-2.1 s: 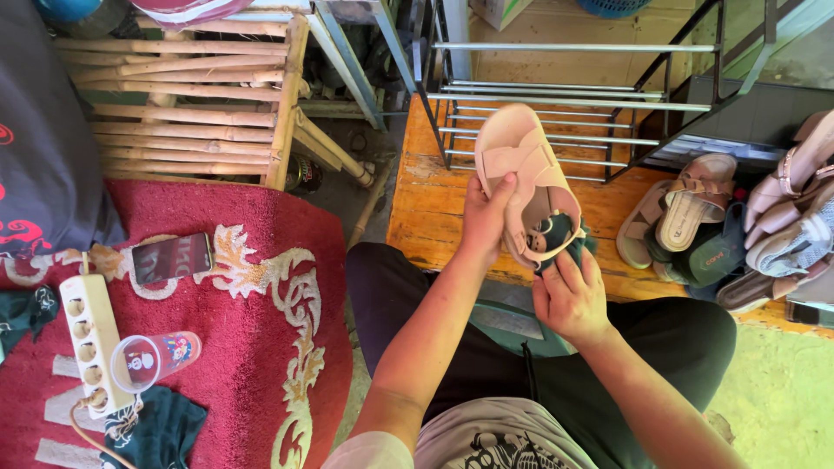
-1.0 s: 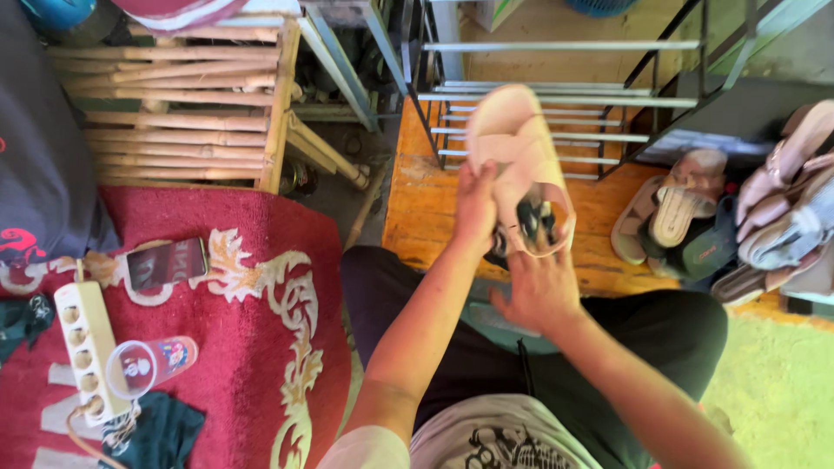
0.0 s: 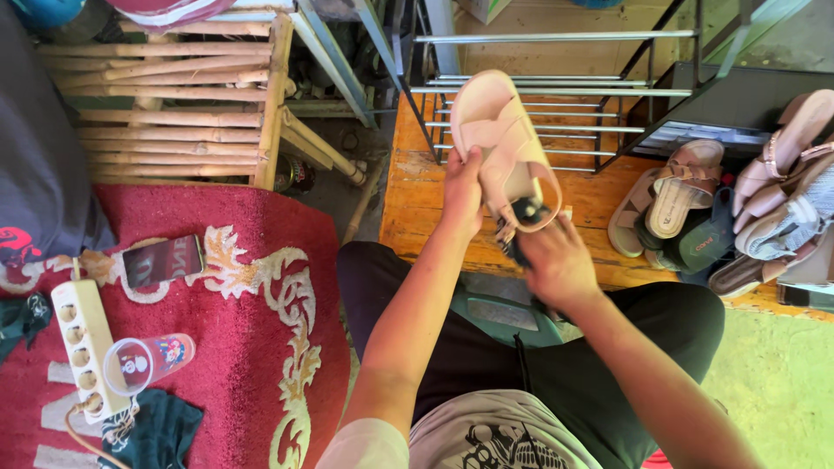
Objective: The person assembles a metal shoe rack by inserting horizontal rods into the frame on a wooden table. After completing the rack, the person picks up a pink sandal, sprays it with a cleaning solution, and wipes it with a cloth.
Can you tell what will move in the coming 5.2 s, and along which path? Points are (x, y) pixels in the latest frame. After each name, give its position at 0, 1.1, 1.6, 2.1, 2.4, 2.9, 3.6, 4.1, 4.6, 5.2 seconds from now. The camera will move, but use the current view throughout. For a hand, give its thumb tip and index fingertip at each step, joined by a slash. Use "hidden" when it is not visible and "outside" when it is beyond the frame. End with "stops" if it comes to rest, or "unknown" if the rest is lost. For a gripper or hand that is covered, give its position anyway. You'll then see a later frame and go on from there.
pink sandal: (503, 147) (562, 208) (529, 227) (521, 187) (527, 221) (512, 170) (496, 174) (488, 190) (495, 197) (496, 183)
dark green patterned cloth: (523, 224) (588, 146) (535, 131) (510, 173) (519, 166) (494, 180) (493, 216) (499, 186) (498, 179) (501, 198)
left hand: (473, 148)/(477, 138) (550, 216)/(542, 179) (507, 177)/(543, 180) (496, 176)/(529, 167) (504, 174)/(547, 184) (470, 164)/(516, 165) (453, 161)/(497, 160) (450, 166)/(496, 161) (460, 176)/(493, 171) (477, 170)/(488, 163)
right hand: (535, 258)/(520, 224) (590, 101)/(593, 122) (539, 138)/(546, 109) (490, 206)/(510, 154) (516, 160)/(536, 150) (491, 222)/(485, 184) (512, 245)/(501, 200) (512, 223)/(496, 185) (504, 213)/(508, 171) (511, 201)/(517, 155)

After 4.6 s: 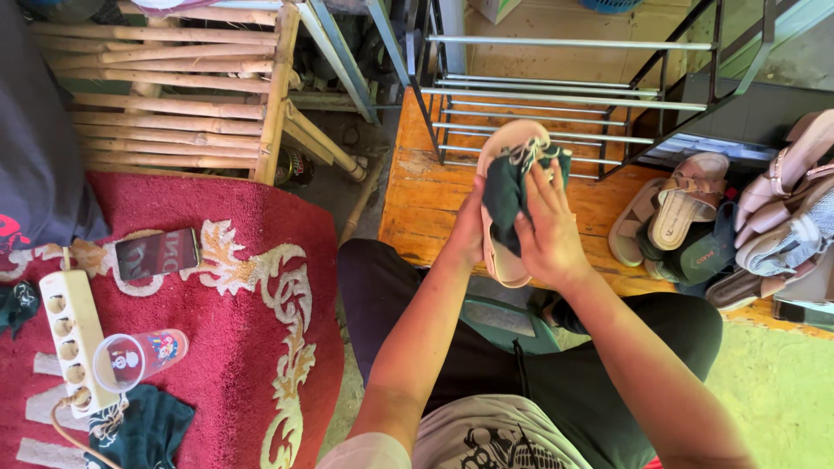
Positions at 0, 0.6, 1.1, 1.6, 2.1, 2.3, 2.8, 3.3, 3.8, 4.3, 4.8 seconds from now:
pink sandal: (511, 199) (513, 186) (498, 183) (518, 187) (523, 176) (527, 182) (521, 188) (509, 190) (504, 169) (509, 103) (488, 44)
dark green patterned cloth: (519, 182) (523, 202) (541, 209) (504, 188) (506, 212) (512, 207) (515, 187) (597, 221) (537, 235) (526, 173) (496, 90)
left hand: (477, 177)/(510, 173) (494, 172)/(505, 165) (458, 172)/(496, 157) (519, 165)/(525, 133) (487, 155)/(535, 157) (505, 174)/(540, 173) (486, 171)/(519, 168) (470, 161)/(509, 157) (459, 145)/(493, 146) (472, 186)/(482, 175) (453, 163)/(456, 153)
right hand: (523, 217)/(529, 174) (533, 206)/(542, 159) (532, 245)/(532, 201) (500, 196)/(508, 150) (495, 258)/(496, 215) (518, 223)/(523, 180) (520, 232)/(516, 207) (627, 208)/(619, 201) (531, 223)/(541, 221) (542, 136)/(546, 153) (507, 58)/(504, 61)

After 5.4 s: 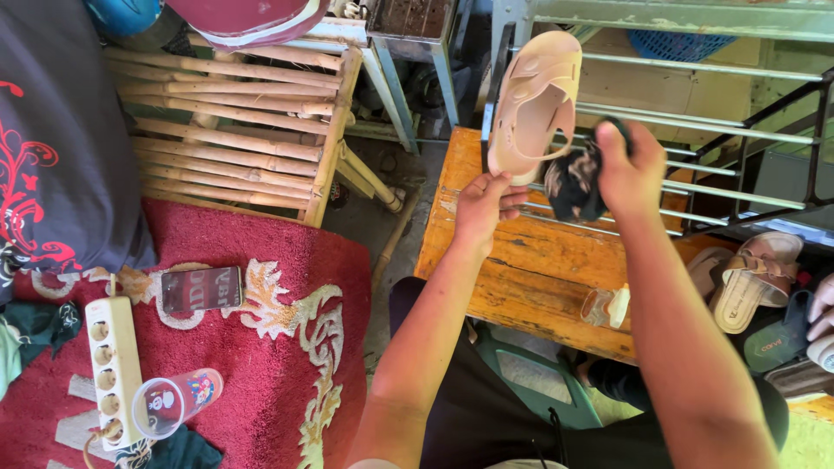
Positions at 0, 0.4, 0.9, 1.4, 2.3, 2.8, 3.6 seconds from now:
dark green patterned cloth: (580, 179) (599, 239) (598, 255) (659, 276) (738, 253) (674, 276) (598, 256)
left hand: (504, 174)/(512, 179) (501, 175)/(511, 179) (499, 168)/(506, 172) (477, 165)/(473, 164) (501, 182)/(485, 152) (513, 217)/(490, 194) (591, 272)/(587, 249)
right hand: (603, 131)/(605, 140) (621, 203)/(620, 212) (619, 223)/(616, 228) (687, 239)/(696, 239) (779, 222)/(804, 216) (702, 251)/(710, 245) (607, 272)/(622, 253)

